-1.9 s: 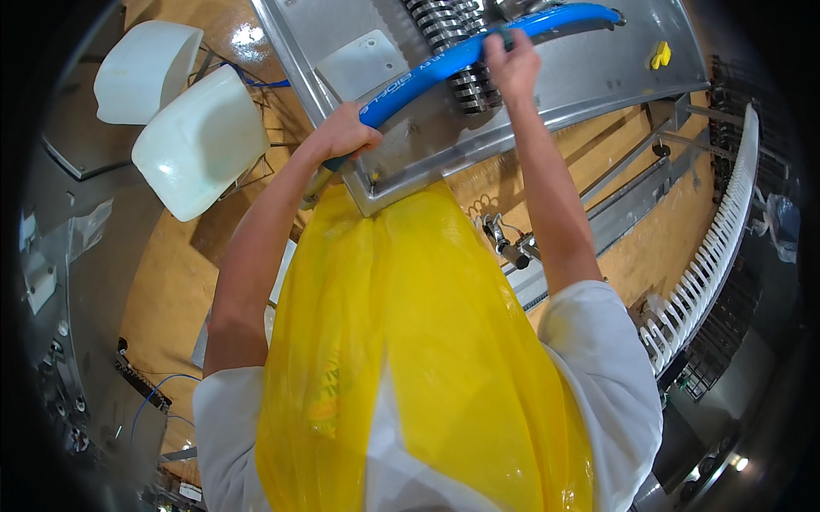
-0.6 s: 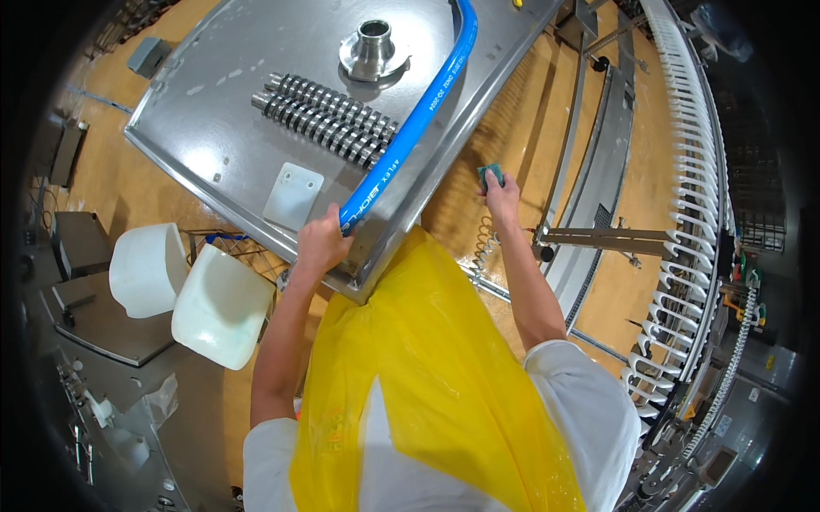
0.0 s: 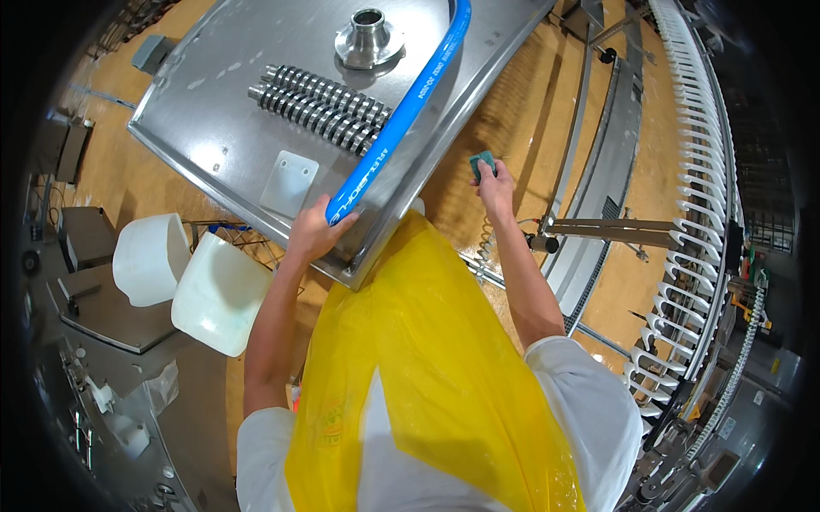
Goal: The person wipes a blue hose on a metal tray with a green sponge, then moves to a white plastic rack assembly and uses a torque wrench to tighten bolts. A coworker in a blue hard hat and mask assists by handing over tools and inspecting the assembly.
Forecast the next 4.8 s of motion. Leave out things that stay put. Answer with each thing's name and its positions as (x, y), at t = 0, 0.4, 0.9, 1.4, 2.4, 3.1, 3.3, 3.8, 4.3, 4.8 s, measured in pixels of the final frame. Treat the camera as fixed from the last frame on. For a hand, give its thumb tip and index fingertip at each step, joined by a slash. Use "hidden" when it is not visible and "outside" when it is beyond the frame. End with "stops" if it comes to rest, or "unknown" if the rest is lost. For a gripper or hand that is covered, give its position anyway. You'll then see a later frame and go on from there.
blue hose with metal end fittings: (407, 113) (399, 104) (404, 100) (411, 88) (409, 86) (403, 75) (379, 111) (351, 140) (366, 119) (366, 124)
green scouring sponge: (482, 164) (435, 101) (419, 83) (448, 38) (437, 33) (490, 90) (512, 134) (429, 148) (325, 204) (382, 172)
left hand: (355, 217)/(332, 211) (330, 234)/(315, 220) (353, 205)/(338, 186) (351, 209)/(338, 191) (351, 215)/(341, 199) (375, 157)/(348, 142) (338, 190)/(309, 160) (365, 217)/(345, 200) (325, 206)/(309, 179) (337, 165)/(340, 169)
right hand: (481, 159)/(479, 164) (430, 104)/(433, 105) (414, 81)/(422, 81) (443, 37)/(450, 42) (433, 29)/(440, 27) (484, 88)/(487, 93) (505, 129)/(509, 134) (431, 159)/(430, 150) (398, 197)/(400, 187) (396, 201)/(395, 190)

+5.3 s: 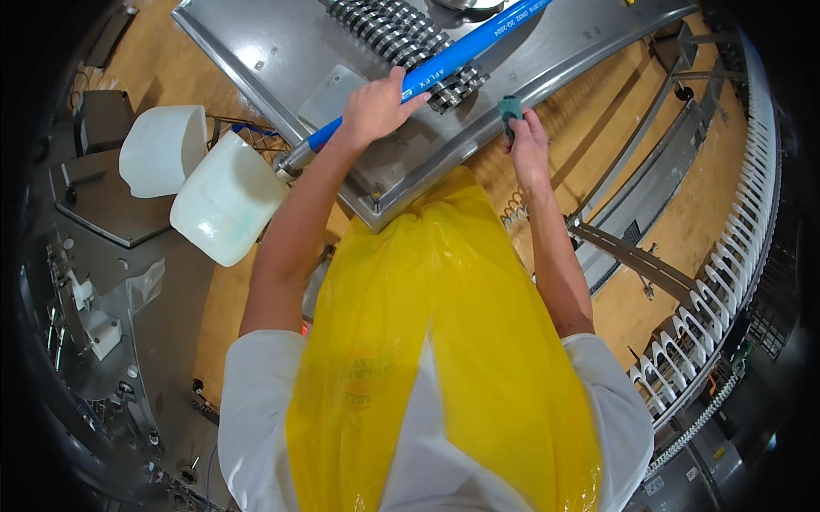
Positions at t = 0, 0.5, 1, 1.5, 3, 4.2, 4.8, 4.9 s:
blue hose with metal end fittings: (448, 59) (441, 63) (448, 59) (440, 65) (396, 76) (397, 62) (387, 72) (385, 78)
green scouring sponge: (510, 113) (507, 112) (500, 82) (474, 46) (402, 61) (369, 98) (406, 63) (399, 70)
left hand: (426, 97)/(398, 82) (411, 80)/(401, 79) (418, 98)/(396, 91) (413, 89)/(399, 89) (363, 146)/(358, 142) (356, 149)/(350, 145) stops
right hand: (510, 117)/(504, 117) (498, 106)/(496, 108) (493, 78)/(495, 79) (457, 46)/(467, 46) (392, 66)/(401, 60) (371, 91)/(380, 89) (389, 71)/(398, 70) (389, 71)/(398, 71)

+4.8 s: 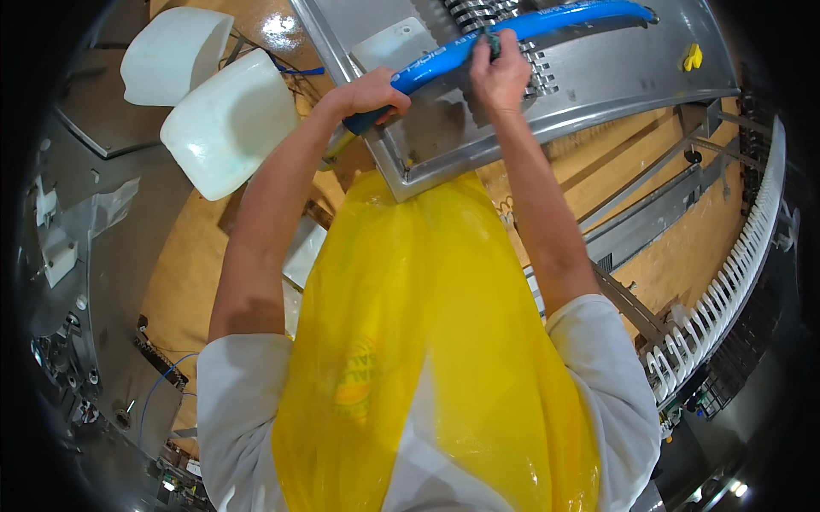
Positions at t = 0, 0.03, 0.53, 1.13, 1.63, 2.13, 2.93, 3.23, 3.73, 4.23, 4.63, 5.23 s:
blue hose with metal end fittings: (469, 46) (464, 50) (478, 43) (484, 43) (491, 36) (500, 34) (501, 36) (502, 36) (505, 35) (512, 33) (523, 29) (566, 5)
green scouring sponge: (492, 45) (482, 49) (434, 69) (516, 33) (529, 56) (525, 9) (528, 13) (527, 13) (528, 13) (543, 23) (597, 15) (565, 185)
left hand: (405, 112)/(401, 107) (405, 113)/(400, 107) (402, 112)/(399, 105) (405, 109)/(401, 102) (404, 112)/(402, 102) (461, 66)/(441, 53) (481, 41)/(467, 47) (479, 40)/(467, 50) (448, 82)/(431, 75) (442, 84)/(429, 69) (435, 86)/(425, 55) (510, 41)/(485, 24)
right hand: (472, 45)/(481, 49) (471, 45)/(480, 49) (435, 69)/(444, 67) (511, 27)/(521, 33) (527, 52)/(532, 51) (536, 3)/(542, 4) (531, 4)/(537, 7) (530, 5)/(536, 7) (535, 7)/(542, 10) (532, 21)/(541, 27) (593, 11)/(600, 18) (568, 179)/(567, 183)

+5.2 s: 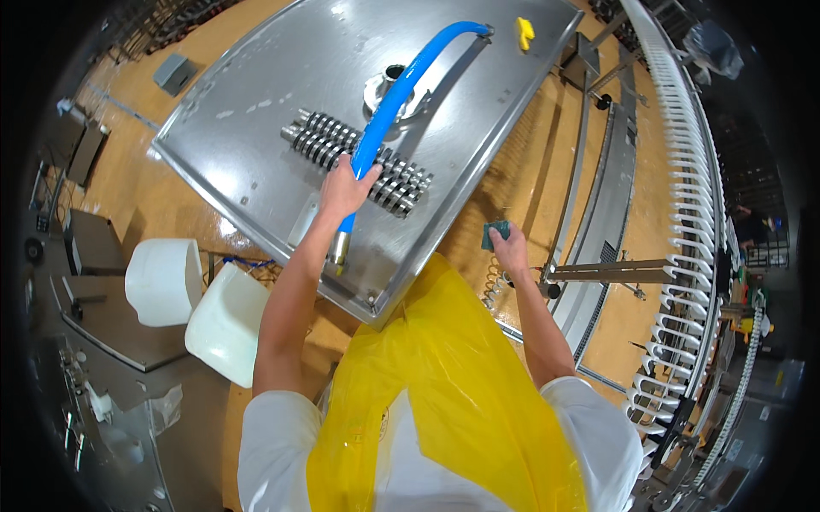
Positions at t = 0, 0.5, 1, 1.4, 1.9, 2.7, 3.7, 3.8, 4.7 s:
blue hose with metal end fittings: (382, 118) (415, 83) stops
green scouring sponge: (495, 234) (472, 258) (437, 304) (463, 341) (542, 369) (657, 402) (687, 384) (695, 379) (695, 358)
left hand: (374, 170)/(354, 168) (398, 242)/(394, 221) (448, 297)/(444, 303) (478, 337)/(467, 343) (666, 451)/(676, 438) (651, 405)/(677, 404) (684, 387)/(687, 374) (691, 385)/(693, 371) (691, 366)/(690, 349)
right hand: (492, 229)/(495, 232) (473, 258)/(472, 257) (475, 326)/(482, 321) (461, 395)/(459, 397) (488, 415)/(489, 413) (470, 424)/(471, 420) outside/(651, 510) (652, 502)/(672, 500) (676, 457)/(687, 453)

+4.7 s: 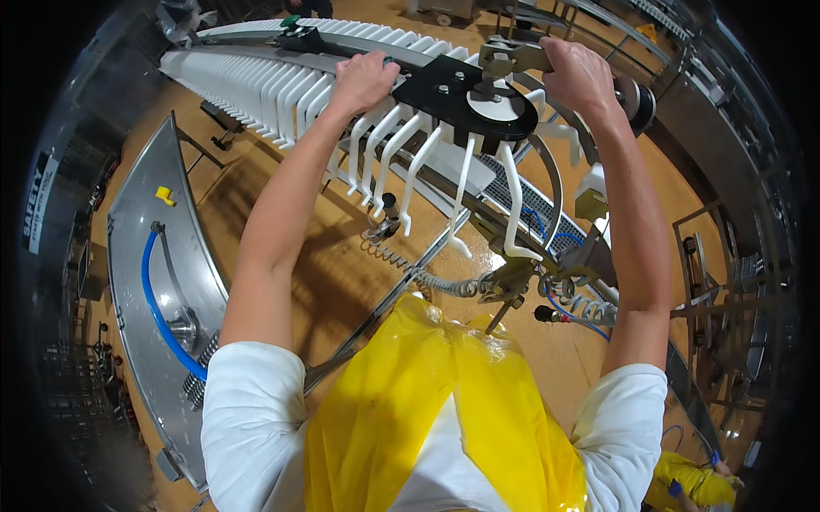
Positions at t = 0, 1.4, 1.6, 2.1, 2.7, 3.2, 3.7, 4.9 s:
green scouring sponge: (388, 61) (417, 37) (420, 38) (411, 35) (427, 18) (445, 69) (415, 35) (414, 33)
left hand: (393, 67)/(380, 69) (421, 42)/(409, 44) (425, 43)/(416, 41) (417, 43)/(407, 39) (436, 31)/(434, 27) (455, 91)/(463, 85) (427, 32)/(413, 35) (427, 37)/(413, 39)
right hand: (551, 70)/(547, 50) (552, 83)/(552, 67) (555, 81)/(553, 65) (547, 79)/(542, 54) (553, 82)/(547, 57) (550, 87)/(547, 70) stops

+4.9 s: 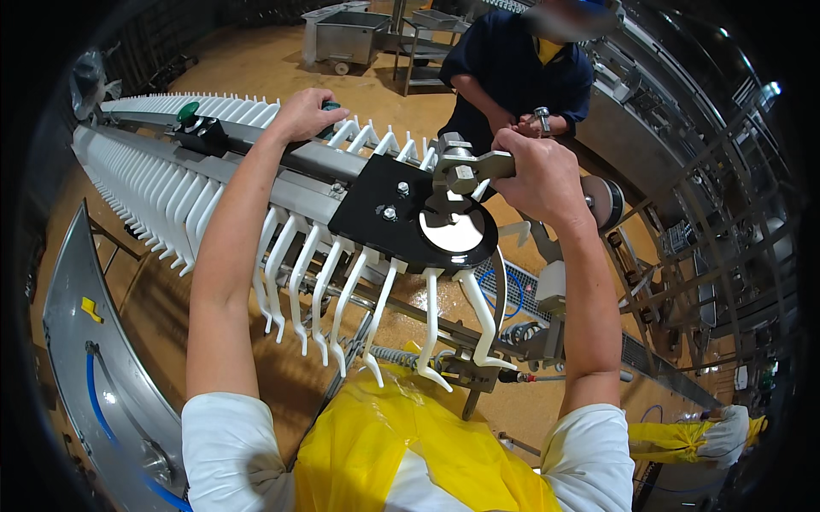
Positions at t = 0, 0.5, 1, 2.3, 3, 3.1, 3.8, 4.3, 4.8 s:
green scouring sponge: (331, 108) (329, 103) hidden (293, 93) (297, 102) (295, 102) (289, 97) (288, 95) hidden
left hand: (347, 113)/(329, 114) (343, 105)/(328, 106) (319, 106)/(313, 96) (304, 95)/(292, 95) (306, 107)/(293, 102) (306, 105)/(293, 100) (301, 105)/(289, 98) (301, 97)/(287, 102) (290, 102)/(283, 103)
right hand: (504, 176)/(505, 155) (501, 173)/(505, 153) (501, 167)/(499, 150) (503, 175)/(504, 154) (506, 174)/(505, 155) (505, 173)/(505, 154) (504, 169)/(502, 150) (562, 194)/(562, 159) (627, 199)/(585, 180)

